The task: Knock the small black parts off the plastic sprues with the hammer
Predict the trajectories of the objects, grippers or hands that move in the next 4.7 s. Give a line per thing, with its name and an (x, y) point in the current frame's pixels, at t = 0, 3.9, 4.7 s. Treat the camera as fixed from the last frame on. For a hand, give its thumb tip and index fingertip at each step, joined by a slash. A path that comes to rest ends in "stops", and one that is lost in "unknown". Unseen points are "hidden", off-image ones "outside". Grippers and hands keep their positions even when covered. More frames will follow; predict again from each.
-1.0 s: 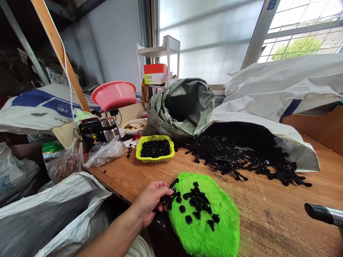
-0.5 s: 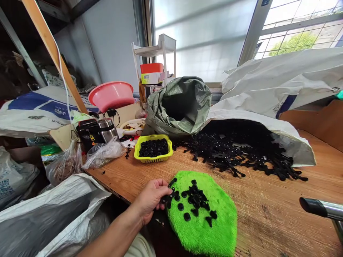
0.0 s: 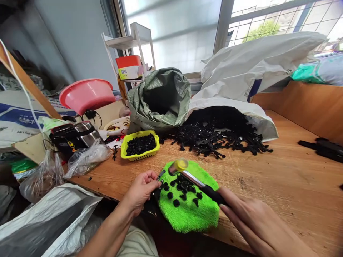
small mallet with black handle and yellow tip: (196, 181) (208, 187) (193, 186)
black plastic sprue: (158, 187) (165, 185) (168, 183)
left hand: (163, 182)/(156, 183) (165, 182)/(169, 181) (165, 181)/(168, 183)
right hand: (229, 215)/(213, 205) (238, 216)/(222, 201) (221, 205)/(216, 210)

